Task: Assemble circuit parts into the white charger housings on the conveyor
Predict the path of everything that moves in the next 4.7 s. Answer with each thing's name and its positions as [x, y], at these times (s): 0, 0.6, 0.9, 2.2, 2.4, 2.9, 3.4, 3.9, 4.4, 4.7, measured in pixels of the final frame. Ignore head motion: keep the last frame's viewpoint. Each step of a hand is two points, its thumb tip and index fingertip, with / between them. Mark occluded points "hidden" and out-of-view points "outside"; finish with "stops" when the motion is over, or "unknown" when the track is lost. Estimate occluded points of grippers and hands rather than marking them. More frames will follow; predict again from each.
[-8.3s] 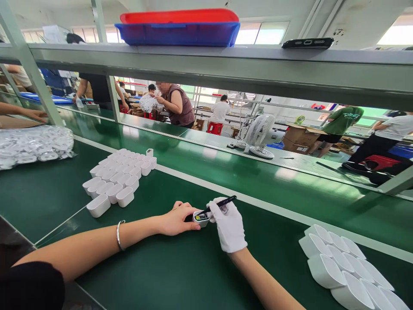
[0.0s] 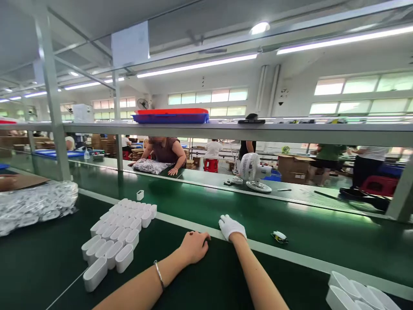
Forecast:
circuit board with white cap: [279, 237] [261, 231] [255, 229] [230, 229] [218, 238] [213, 239] stops
right hand: [223, 217]/[219, 214] [252, 223]/[257, 212] [254, 230]/[258, 221] [230, 230]/[225, 221] [220, 241]/[212, 232] [217, 242]/[209, 232] [220, 244]/[209, 236] stops

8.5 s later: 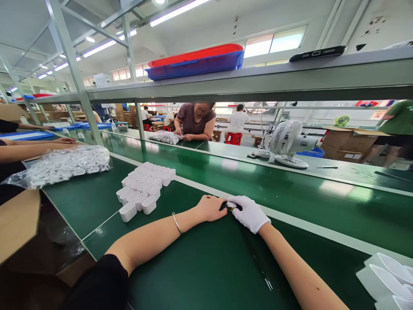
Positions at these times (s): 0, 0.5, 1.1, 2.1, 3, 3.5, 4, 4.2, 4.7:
circuit board with white cap: hidden hidden hidden [309, 211] [309, 211] [309, 211] [309, 211] [309, 211] [277, 199]
right hand: [235, 207]/[226, 200] [235, 207]/[226, 200] [234, 207]/[225, 200] [234, 207]/[226, 199] [233, 206]/[225, 200] [233, 208]/[227, 196] [231, 206]/[227, 200] [245, 197]/[243, 190] [272, 199]/[280, 197]

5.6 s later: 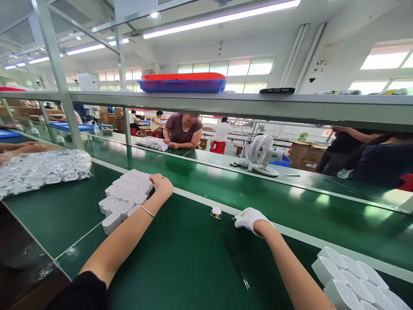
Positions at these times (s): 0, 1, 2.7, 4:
black tweezers: [239, 266] [239, 266] [239, 266] [234, 255]
circuit board with white cap: [237, 219] [229, 226] hidden [210, 256]
white charger housing: [154, 180] [201, 241] [201, 267] [210, 265]
left hand: [179, 185]/[175, 180] [202, 259]/[207, 221] [201, 278]/[217, 240] [202, 274]/[221, 262]
right hand: [239, 224]/[239, 225] [236, 240]/[241, 230] unknown

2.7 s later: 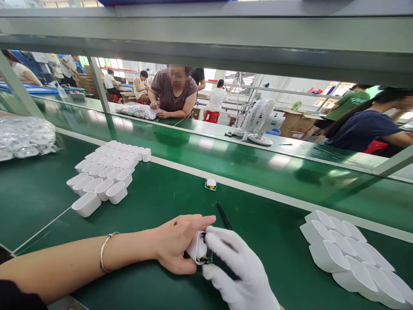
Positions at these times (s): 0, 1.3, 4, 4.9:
black tweezers: [224, 217] [227, 222] [253, 186] hidden
circuit board with white cap: hidden [211, 239] hidden [235, 156]
white charger housing: [196, 247] [208, 239] hidden [233, 160]
white charger housing: [146, 154] [146, 154] [142, 149] [173, 186]
left hand: [195, 254]/[216, 220] [196, 247]/[216, 234] [165, 159]/[162, 152] [182, 196]/[177, 178]

